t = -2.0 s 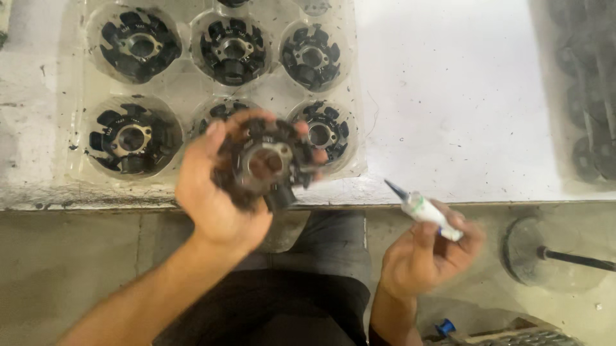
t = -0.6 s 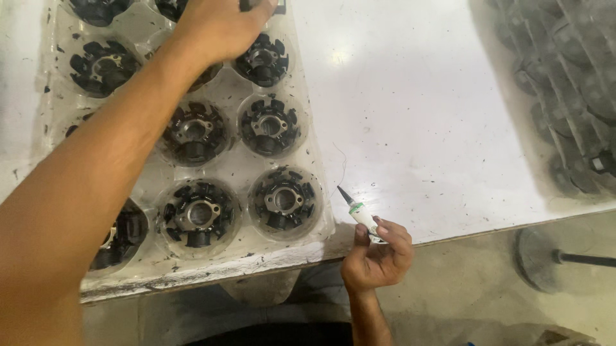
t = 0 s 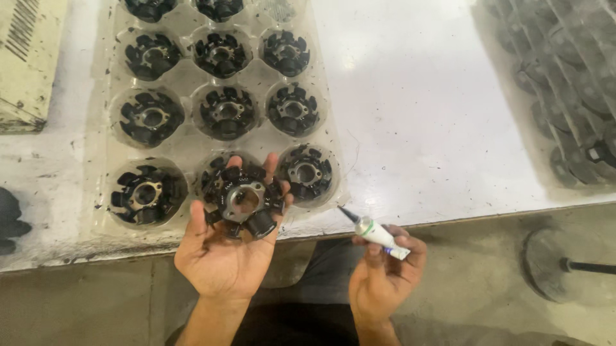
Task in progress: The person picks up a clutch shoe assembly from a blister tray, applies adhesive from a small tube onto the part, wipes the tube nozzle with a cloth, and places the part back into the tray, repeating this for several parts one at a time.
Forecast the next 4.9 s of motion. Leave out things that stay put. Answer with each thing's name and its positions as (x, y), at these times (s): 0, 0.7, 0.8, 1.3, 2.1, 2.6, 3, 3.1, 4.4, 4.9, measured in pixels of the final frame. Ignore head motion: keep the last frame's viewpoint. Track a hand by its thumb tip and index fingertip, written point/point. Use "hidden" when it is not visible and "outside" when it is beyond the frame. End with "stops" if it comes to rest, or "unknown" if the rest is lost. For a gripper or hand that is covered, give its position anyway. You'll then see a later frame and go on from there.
white adhesive tube with black nozzle: (377, 235) (356, 316) (354, 321) (357, 324) (364, 314) (364, 313) (365, 312) (364, 311) (385, 222) (386, 260)
black round clutch assembly: (244, 200) (267, 274) (265, 279) (278, 282) (268, 272) (287, 266) (287, 265) (288, 264) (278, 10) (278, 10)
left hand: (192, 203)/(237, 162) (248, 301)/(277, 253) (250, 303)/(277, 254) (273, 298)/(292, 257) (223, 272)/(259, 233) (244, 253)/(280, 226) stops
right hand: (376, 246)/(400, 238) (353, 317)/(384, 324) (351, 320)/(383, 330) (345, 328)/(379, 340) (365, 316)/(397, 327) (362, 305)/(395, 324) (366, 305)/(398, 320) (367, 305)/(399, 320) (389, 232)/(409, 231) (399, 258)/(398, 256)

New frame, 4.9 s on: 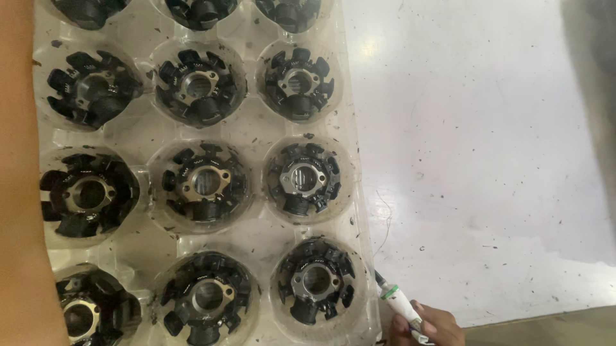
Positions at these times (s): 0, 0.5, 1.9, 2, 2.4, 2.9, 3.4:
white adhesive tube with black nozzle: (401, 305) (400, 285) outside outside outside outside outside
right hand: (417, 307)/(415, 300) (399, 297)/(429, 304) outside outside outside outside outside

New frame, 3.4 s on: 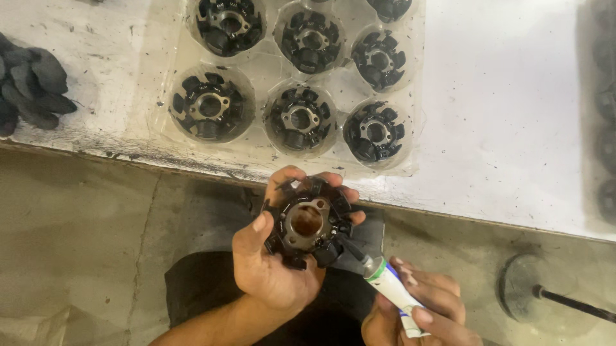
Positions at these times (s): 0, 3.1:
white adhesive tube with black nozzle: (391, 286) (418, 210)
right hand: (385, 285)/(420, 295) (416, 215)/(435, 223)

